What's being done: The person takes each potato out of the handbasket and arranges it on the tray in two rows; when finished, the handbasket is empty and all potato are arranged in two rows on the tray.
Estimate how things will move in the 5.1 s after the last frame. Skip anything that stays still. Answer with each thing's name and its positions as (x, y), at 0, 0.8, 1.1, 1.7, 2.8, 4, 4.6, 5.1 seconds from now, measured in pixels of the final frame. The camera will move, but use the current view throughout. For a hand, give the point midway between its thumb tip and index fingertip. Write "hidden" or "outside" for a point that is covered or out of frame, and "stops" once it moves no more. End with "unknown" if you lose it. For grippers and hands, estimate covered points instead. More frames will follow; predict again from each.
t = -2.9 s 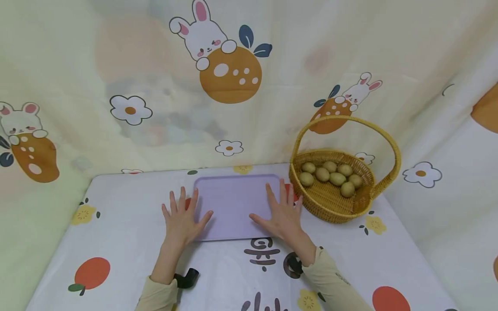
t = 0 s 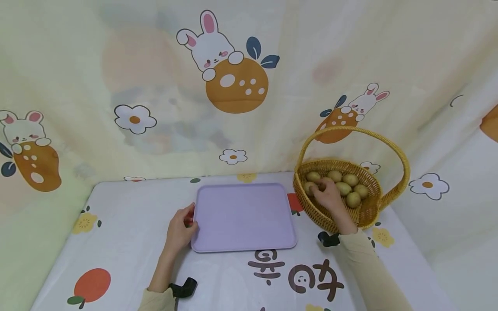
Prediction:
round yellow potato: (310, 187) (309, 190) (310, 191) (310, 184) (284, 179) (254, 191) (237, 198) (227, 201)
right hand: (318, 185) (316, 190) (316, 189) (319, 180) (292, 174) (264, 186) (248, 192) (238, 194)

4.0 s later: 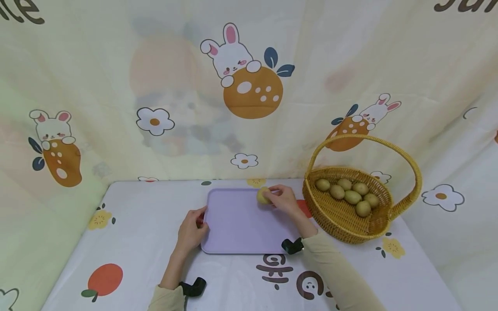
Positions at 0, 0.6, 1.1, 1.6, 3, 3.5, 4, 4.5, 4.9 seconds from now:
round yellow potato: (264, 195) (247, 201) (237, 204) (230, 206) stops
right hand: (274, 190) (257, 196) (248, 198) (240, 200) (260, 193) (283, 185) (312, 176) (330, 175) (332, 176)

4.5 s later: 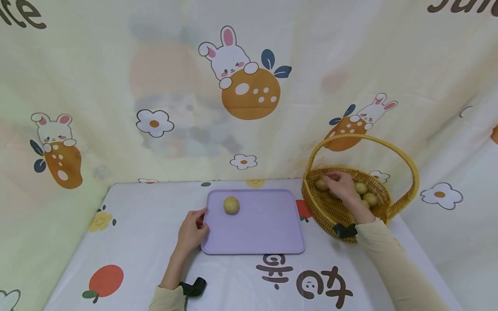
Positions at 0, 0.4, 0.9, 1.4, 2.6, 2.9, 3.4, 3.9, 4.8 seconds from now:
small yellow potato: (321, 185) (321, 185) (314, 187) (313, 189) (315, 184) (314, 182) (310, 182) (302, 182) (287, 182)
right hand: (329, 175) (330, 176) (325, 184) (322, 185) (325, 179) (324, 178) (319, 177) unknown

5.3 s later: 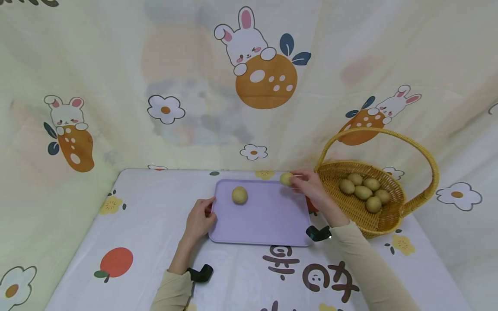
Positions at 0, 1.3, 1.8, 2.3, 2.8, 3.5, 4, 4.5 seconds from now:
small yellow potato: (286, 179) (259, 195) (254, 197) stops
right hand: (297, 175) (270, 190) (265, 192) (266, 189) (271, 187) (291, 178) (316, 170) (343, 170)

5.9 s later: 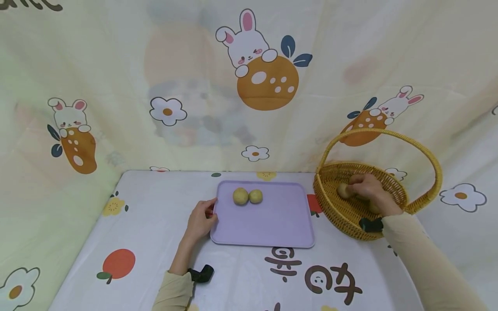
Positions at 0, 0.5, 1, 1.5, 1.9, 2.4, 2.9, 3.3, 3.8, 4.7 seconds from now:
oval yellow potato: (345, 191) (343, 191) (342, 191) (342, 187) (340, 185) (333, 180) (322, 179) (307, 180) (297, 182) (277, 194)
right hand: (352, 186) (350, 186) (349, 187) (349, 183) (347, 181) (342, 176) (330, 175) (317, 177) (305, 179) (286, 189)

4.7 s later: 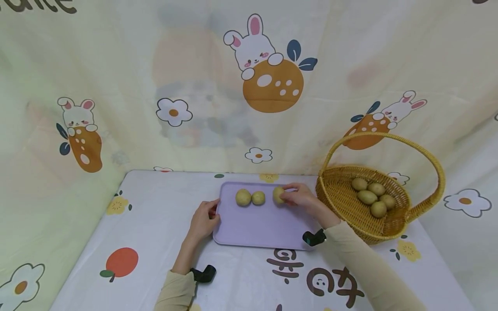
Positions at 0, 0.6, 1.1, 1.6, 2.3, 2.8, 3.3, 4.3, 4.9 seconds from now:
right hand: (288, 191) (281, 193) (282, 193) (282, 194) (291, 189) (313, 176) (346, 180) (382, 188) (378, 201)

